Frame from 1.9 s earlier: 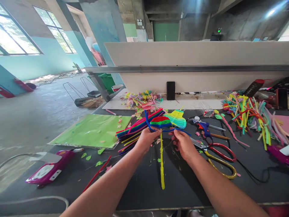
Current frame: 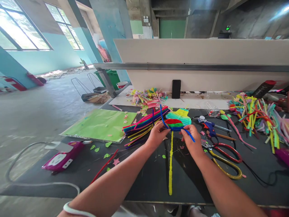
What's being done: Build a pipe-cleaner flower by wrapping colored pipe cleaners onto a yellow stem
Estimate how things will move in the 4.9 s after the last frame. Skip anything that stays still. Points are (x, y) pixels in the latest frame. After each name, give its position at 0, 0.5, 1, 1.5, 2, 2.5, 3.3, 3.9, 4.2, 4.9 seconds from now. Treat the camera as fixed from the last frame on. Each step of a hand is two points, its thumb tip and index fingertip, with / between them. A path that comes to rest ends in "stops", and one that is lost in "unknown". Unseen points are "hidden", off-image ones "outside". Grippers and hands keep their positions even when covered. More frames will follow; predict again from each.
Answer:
pipe-cleaner flower with yellow stem: (173, 135) (171, 138) (173, 140) (175, 140) (177, 141) (176, 141) (175, 139) (174, 144) (173, 142) (174, 141)
left hand: (171, 130)/(170, 128) (172, 132)/(168, 132) (174, 136)/(172, 135) (175, 134)/(173, 136) (177, 137)/(177, 140) (176, 137)/(177, 140) (170, 137)/(174, 126) (174, 137)/(175, 138) (174, 134)/(173, 134) (176, 138)/(175, 136)
right hand: (182, 130)/(184, 130) (180, 130)/(180, 131) (182, 128)/(180, 129) (181, 128)/(179, 130) (184, 124)/(182, 127) (177, 130)/(177, 130) (183, 127)/(181, 128) (175, 134)/(173, 134) (176, 133)/(178, 134) (182, 127)/(185, 129)

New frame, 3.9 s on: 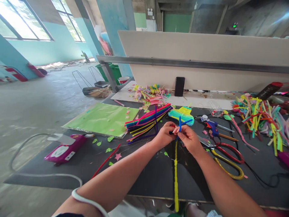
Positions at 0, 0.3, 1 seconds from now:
right hand: (179, 132)/(177, 132) (179, 131)/(181, 132) (186, 125)/(188, 128)

